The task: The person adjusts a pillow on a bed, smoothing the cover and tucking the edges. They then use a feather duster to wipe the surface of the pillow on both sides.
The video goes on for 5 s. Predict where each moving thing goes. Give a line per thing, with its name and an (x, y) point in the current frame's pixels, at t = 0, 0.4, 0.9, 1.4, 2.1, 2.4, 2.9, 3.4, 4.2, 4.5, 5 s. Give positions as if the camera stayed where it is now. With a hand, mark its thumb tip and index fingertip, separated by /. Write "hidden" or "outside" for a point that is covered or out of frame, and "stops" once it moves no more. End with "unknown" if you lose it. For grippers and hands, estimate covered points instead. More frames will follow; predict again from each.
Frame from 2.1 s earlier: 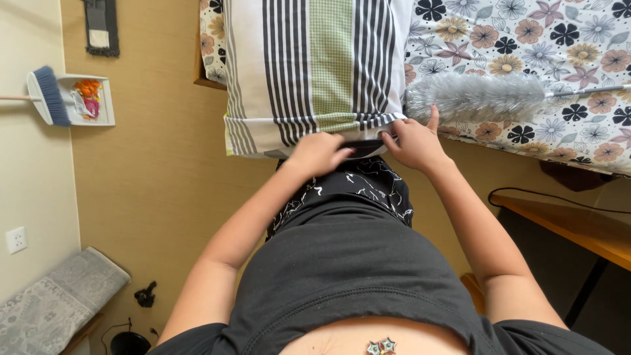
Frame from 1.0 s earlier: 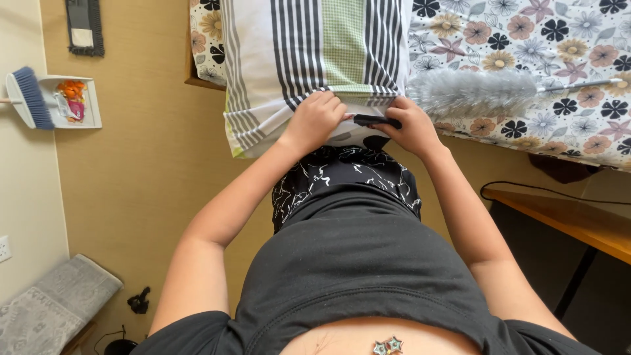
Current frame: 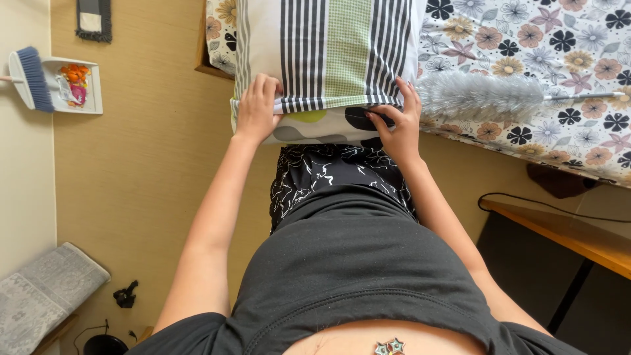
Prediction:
pillow in striped pillowcase: (328, 57) (335, 60) (341, 76) (339, 79) (337, 81) (337, 72) (336, 51) (339, 43) (323, 47) (320, 51) (317, 52)
left hand: (280, 107)/(277, 90) (259, 96)/(262, 80) (259, 126)/(246, 110) (257, 139)/(239, 120) (250, 146)/(245, 146) (376, 163)/(384, 131) (378, 152)/(377, 148) (383, 154)/(390, 148) (379, 165)/(369, 164) (344, 159)/(340, 148) (357, 128)/(355, 131)
right hand: (371, 116)/(373, 111) (382, 127)/(396, 110) (398, 144)/(419, 137) (388, 150)/(388, 161) (397, 149)/(400, 146) (387, 141)/(386, 118) (394, 136)/(387, 125) (370, 129)/(369, 131) (386, 156)/(382, 154) (397, 177)/(392, 174) (361, 145)/(356, 140)

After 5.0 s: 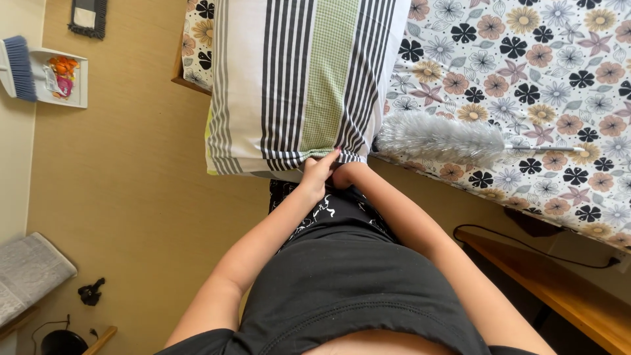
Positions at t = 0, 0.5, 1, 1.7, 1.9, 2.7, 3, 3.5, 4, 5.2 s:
pillow in striped pillowcase: (301, 77) (307, 76) (313, 96) (328, 106) (329, 108) (327, 109) (327, 108) (325, 55) stops
gray feather duster: (456, 141) (456, 141) (456, 141) (456, 141) (456, 141) (456, 141) (456, 141) (456, 141) (482, 135) outside
left hand: (336, 151)/(335, 153) (295, 154)/(298, 144) (298, 189)/(301, 196) (293, 182)/(307, 181) (236, 173)/(252, 166) (209, 175)/(220, 176) (209, 178)/(220, 180) (205, 119)/(188, 103) (326, 97)/(326, 67) (314, 107)/(312, 87)
right hand: (338, 169)/(334, 163) (363, 176)/(355, 164) (363, 210)/(366, 199) (397, 205)/(382, 195) (391, 214)/(388, 207) (386, 213)/(378, 209) (382, 219)/(379, 215) (420, 204)/(427, 202) (478, 168)/(497, 141) (357, 97)/(347, 70)

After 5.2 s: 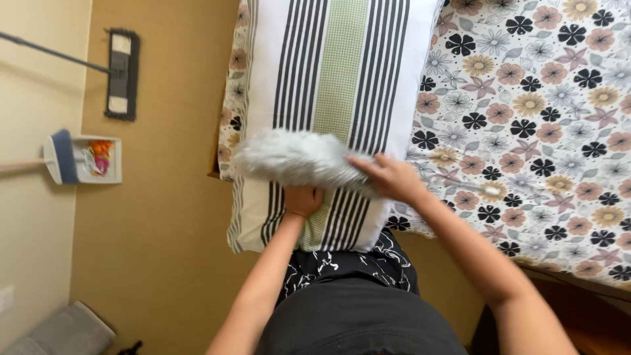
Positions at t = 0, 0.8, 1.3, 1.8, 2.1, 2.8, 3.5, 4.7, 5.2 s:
gray feather duster: (320, 166) (379, 156) (313, 181) (286, 207) (313, 217) (335, 222) (338, 167) (440, 119) (279, 159)
left hand: (320, 183)/(317, 165) (307, 184)/(310, 160) (308, 188)/(304, 171) (264, 180)/(271, 167) (298, 194)/(313, 180) (286, 207)/(304, 200) (239, 229)/(244, 221) (240, 167)/(239, 154) (333, 169)/(321, 143)
right hand: (361, 177)/(349, 160) (408, 205)/(405, 181) (347, 223)/(355, 202) (346, 254)/(345, 240) (367, 265)/(364, 250) (385, 245)/(383, 234) (372, 214)/(376, 202) (437, 180)/(445, 181) (349, 176)/(340, 159)

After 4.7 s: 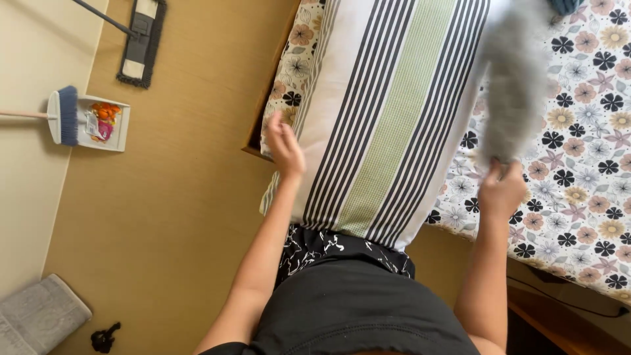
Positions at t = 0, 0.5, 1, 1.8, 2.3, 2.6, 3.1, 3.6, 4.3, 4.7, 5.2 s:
gray feather duster: (513, 94) (338, 123) (409, 2) (339, 79) (424, 80) (470, 88) (400, 178) (372, 203) (292, 249) (393, 200) (332, 261)
left hand: (285, 124)/(283, 112) (380, 140)/(372, 111) (383, 118)/(379, 85) (388, 118)/(380, 98) (394, 133)/(388, 100) (364, 163)/(362, 132) (310, 207)/(283, 195) (275, 222)/(288, 213) (288, 230)/(298, 226) (308, 233)/(318, 229) (311, 239)/(312, 231)
right hand: (487, 161)/(493, 163) (399, 147)/(392, 128) (449, 60)/(440, 60) (386, 80)/(373, 70) (445, 149)/(446, 129) (480, 151)/(476, 144) (451, 219)/(453, 207) (418, 253)/(421, 253) (331, 263)/(340, 264) (387, 250)/(383, 249) (366, 298)/(370, 290)

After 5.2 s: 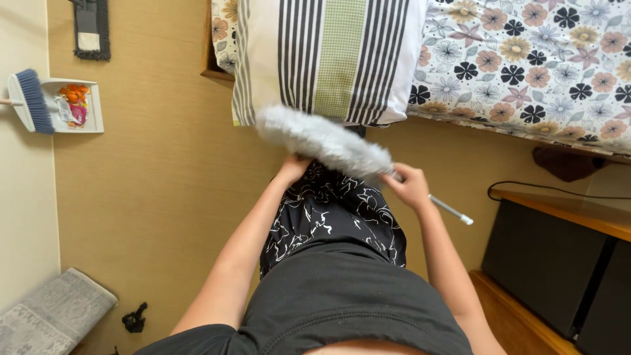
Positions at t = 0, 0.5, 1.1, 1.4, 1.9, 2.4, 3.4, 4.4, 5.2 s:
pillow in striped pillowcase: (325, 54) (325, 54) (323, 45) (326, 40) (320, 47) (327, 42) outside stops
gray feather duster: (335, 148) (528, 45) outside (354, 84) outside (398, 9) outside (335, 91) (339, 44)
left hand: (312, 156)/(311, 149) (342, 94)/(346, 108) (379, 115)/(380, 121) (360, 130)/(360, 136) (359, 135)/(362, 144) (362, 135)/(367, 136) (341, 153)/(347, 150) (328, 111)/(325, 116) (316, 166)/(315, 177)
right hand: (381, 176)/(383, 169) (529, 70)/(506, 82) outside (424, 96)/(423, 93) (452, 48)/(454, 54) (436, 64)/(438, 68) outside/(426, 12) (397, 95)/(407, 98) (405, 45)/(411, 55)

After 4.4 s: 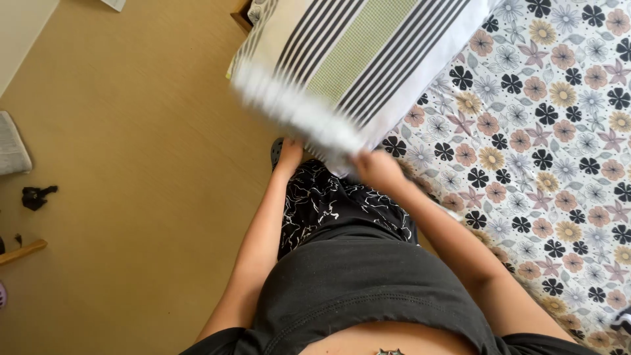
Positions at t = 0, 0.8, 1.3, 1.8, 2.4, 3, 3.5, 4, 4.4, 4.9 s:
pillow in striped pillowcase: (355, 61) (355, 61) (355, 61) (355, 61) (355, 61) outside (495, 12) (447, 57) (423, 74) (426, 54)
gray feather duster: (308, 120) (328, 86) (349, 35) (338, 7) (323, 50) (349, 90) (329, 118) (326, 121) (324, 135) (328, 137)
left hand: (302, 134)/(299, 137) (261, 173)/(257, 182) (221, 146)/(215, 157) (218, 143)/(210, 152) (270, 151)/(260, 157) (270, 108)/(277, 117) (294, 103)/(301, 107) (291, 110)/(305, 112) (291, 113)/(310, 115) (291, 112)/(311, 109)
right hand: (355, 155)/(363, 164) (379, 120)/(381, 130) (368, 101)/(373, 105) (360, 68)/(369, 71) (354, 110)/(362, 111) (384, 145)/(392, 144) (367, 156)/(373, 159) (361, 165)/(367, 165) (363, 169)/(361, 167) (373, 170)/(369, 165)

